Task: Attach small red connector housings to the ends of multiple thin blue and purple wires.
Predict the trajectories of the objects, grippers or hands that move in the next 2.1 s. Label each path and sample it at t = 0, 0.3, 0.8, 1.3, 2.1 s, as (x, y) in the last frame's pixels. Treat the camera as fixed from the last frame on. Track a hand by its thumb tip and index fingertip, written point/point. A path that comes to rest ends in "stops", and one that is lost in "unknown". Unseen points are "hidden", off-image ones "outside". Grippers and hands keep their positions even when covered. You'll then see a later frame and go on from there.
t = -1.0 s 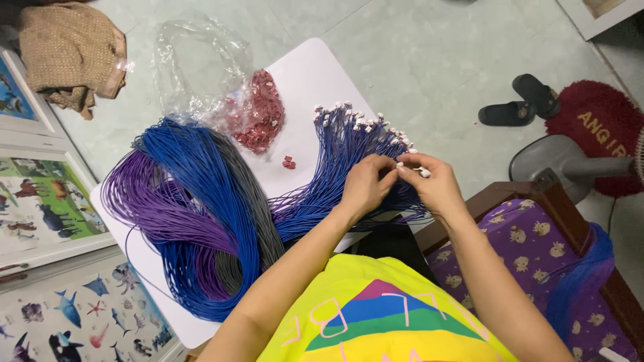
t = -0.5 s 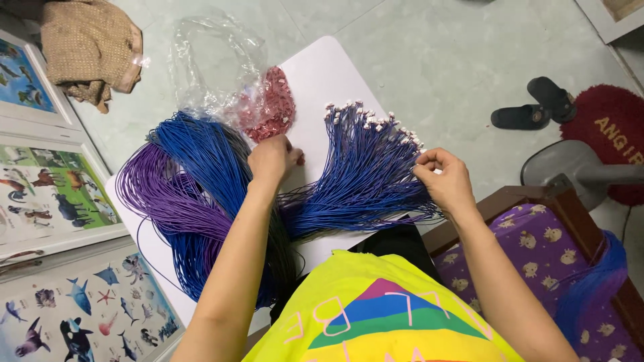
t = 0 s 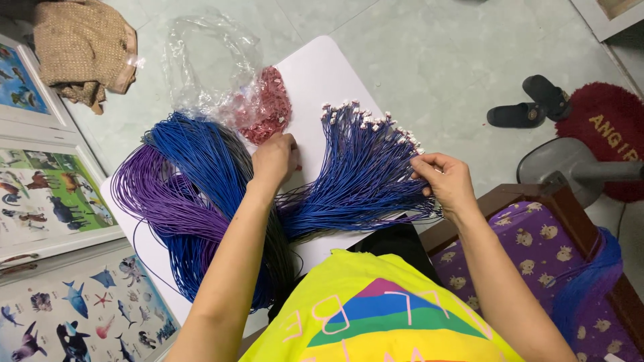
left hand: (293, 150)/(291, 147) (293, 154)/(288, 150) (412, 173)/(413, 150) (406, 171)/(408, 159) (408, 173)/(408, 165)

